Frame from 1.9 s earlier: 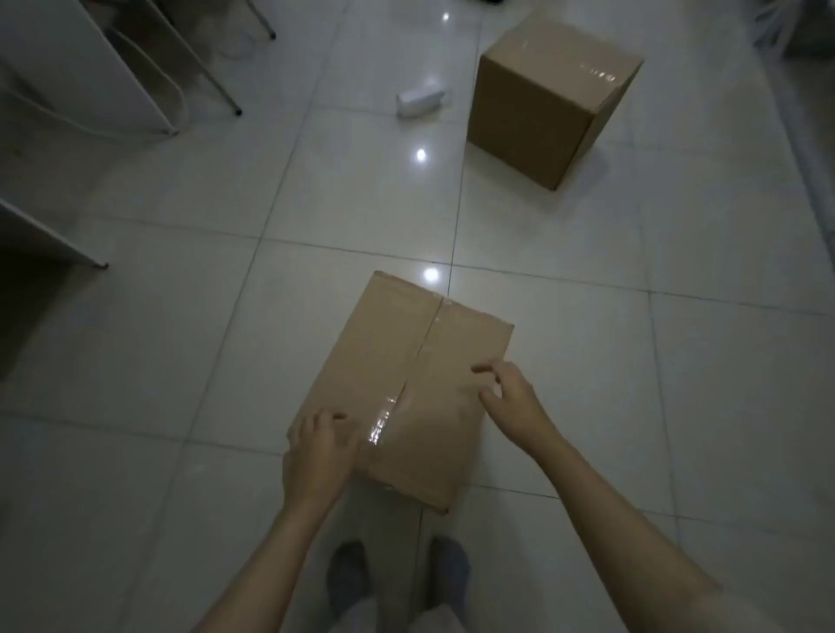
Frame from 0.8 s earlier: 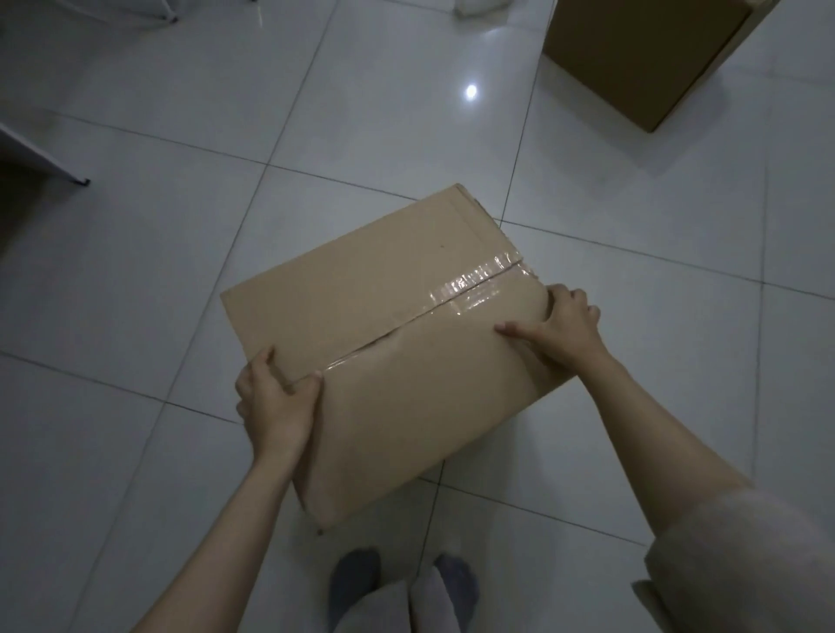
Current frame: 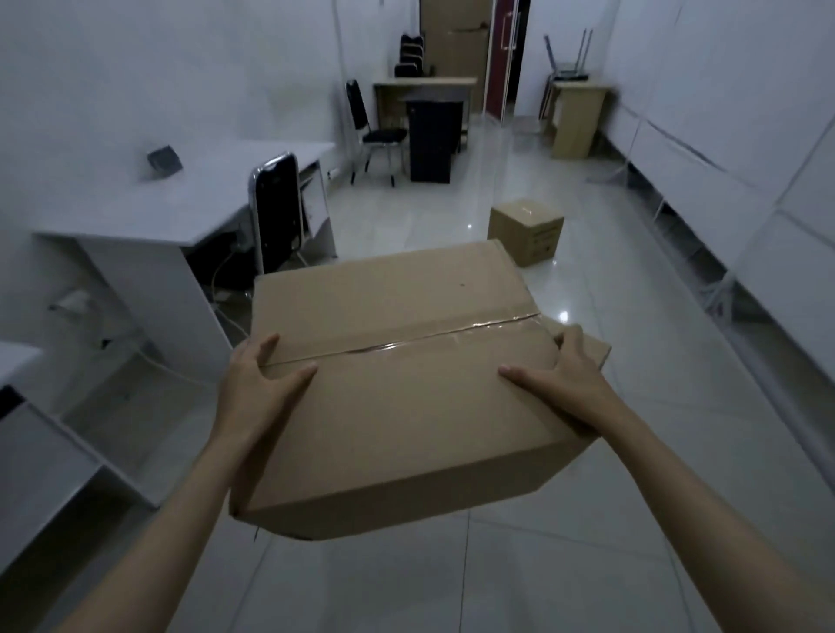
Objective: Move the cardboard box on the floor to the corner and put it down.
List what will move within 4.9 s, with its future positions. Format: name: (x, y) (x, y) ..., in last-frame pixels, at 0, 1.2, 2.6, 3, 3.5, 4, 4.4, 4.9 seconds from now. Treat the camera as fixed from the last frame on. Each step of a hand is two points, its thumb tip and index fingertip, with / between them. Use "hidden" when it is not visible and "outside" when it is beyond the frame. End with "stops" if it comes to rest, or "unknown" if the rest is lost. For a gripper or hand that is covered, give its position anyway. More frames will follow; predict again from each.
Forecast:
taped brown cardboard box: (411, 385) (405, 162) (399, 127) (383, 113) (348, 110) (319, 136) (309, 178) (313, 199)
left hand: (312, 352)/(276, 321) (364, 143)/(346, 129) (376, 110)/(367, 107) (362, 105)/(353, 101) (331, 104)/(321, 102) (307, 134)/(297, 134) (300, 174)/(290, 175) (304, 191)/(300, 192)
right hand: (496, 357)/(541, 328) (446, 146)/(471, 137) (419, 106)/(431, 103) (399, 98)/(409, 95) (363, 98)/(370, 95) (330, 121)/(330, 121) (319, 163)/(316, 163) (317, 186)/(314, 188)

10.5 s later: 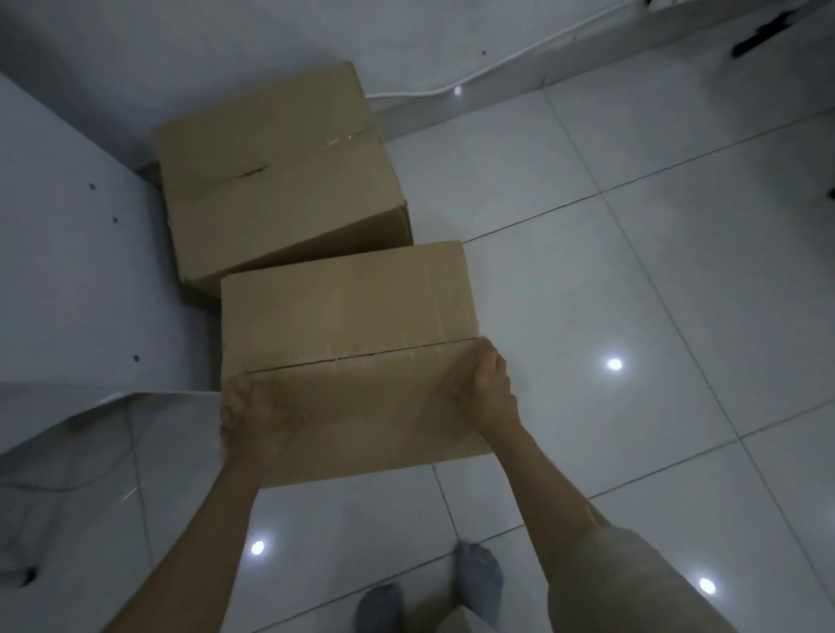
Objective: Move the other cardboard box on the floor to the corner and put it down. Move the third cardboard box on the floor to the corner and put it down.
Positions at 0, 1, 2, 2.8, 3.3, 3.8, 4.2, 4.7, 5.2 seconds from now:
brown cardboard box with black print: (352, 362) (367, 398) stops

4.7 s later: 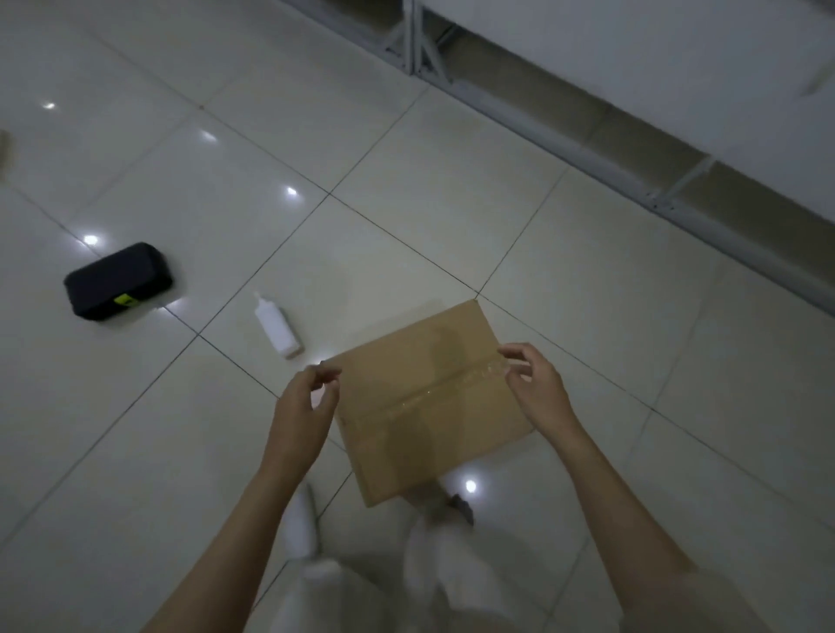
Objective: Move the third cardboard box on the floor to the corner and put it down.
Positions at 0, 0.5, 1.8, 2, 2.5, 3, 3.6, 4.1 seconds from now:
brown cardboard box with wide clear tape: (428, 398) (420, 402) outside outside hidden outside outside outside
left hand: (338, 384)/(345, 374) (392, 417)/(343, 411) outside unknown
right hand: (507, 371)/(498, 351) (478, 384)/(502, 352) outside/(9, 472) unknown

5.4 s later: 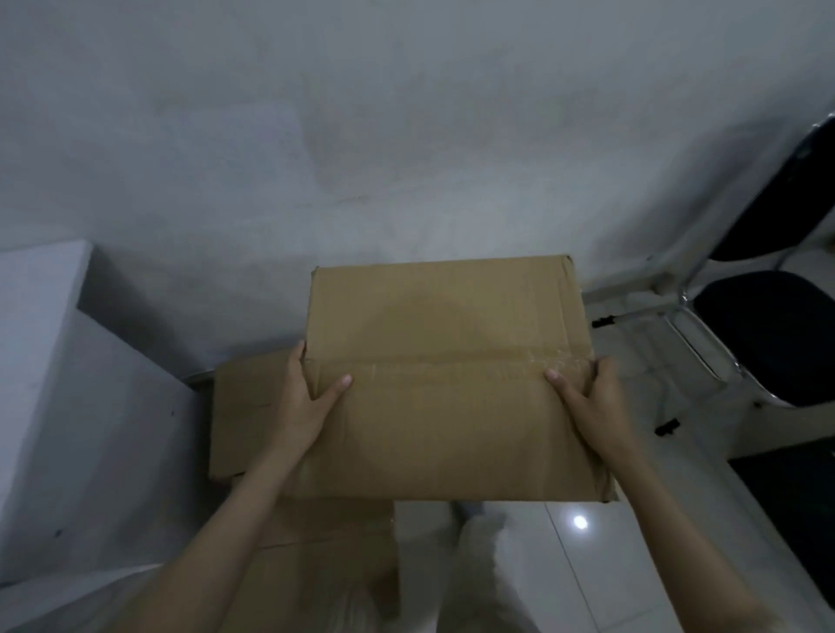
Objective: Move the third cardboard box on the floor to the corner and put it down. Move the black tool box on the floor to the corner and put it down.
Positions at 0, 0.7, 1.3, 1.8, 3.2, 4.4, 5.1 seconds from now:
brown cardboard box with wide clear tape: (446, 378) (442, 391) (429, 390) stops
left hand: (352, 372)/(309, 338) (396, 372)/(366, 371) (402, 368)/(389, 363) (407, 373)/(408, 351) unknown
right hand: (549, 365)/(575, 362) (497, 345)/(508, 344) (483, 359)/(486, 350) (467, 355)/(459, 339) unknown

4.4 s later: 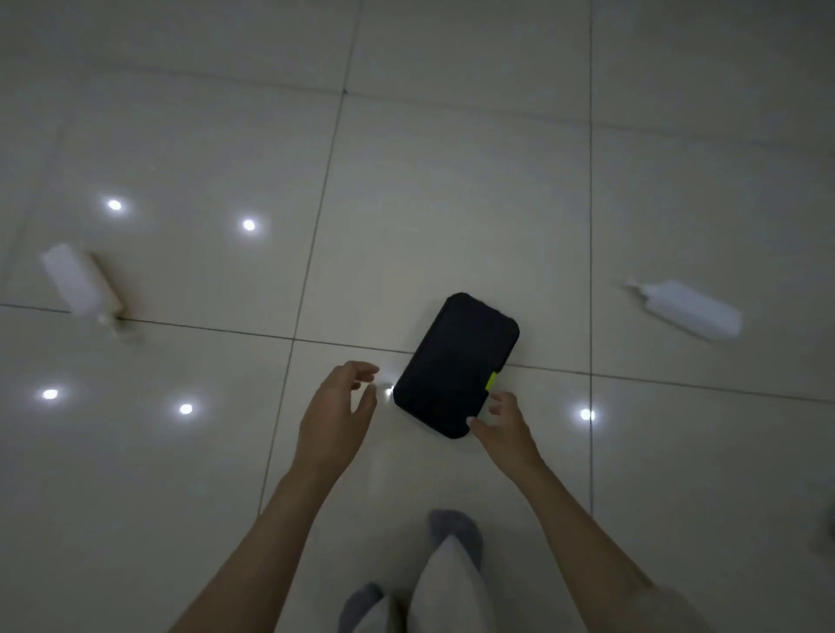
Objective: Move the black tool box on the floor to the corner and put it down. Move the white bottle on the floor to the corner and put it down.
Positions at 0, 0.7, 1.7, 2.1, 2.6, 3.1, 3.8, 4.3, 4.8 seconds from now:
black tool box with green latch: (457, 364) (455, 364) outside outside outside outside outside outside outside
left hand: (375, 385)/(378, 368) (433, 381)/(400, 378) outside unknown
right hand: (467, 416)/(489, 394) (434, 397)/(459, 395) outside unknown

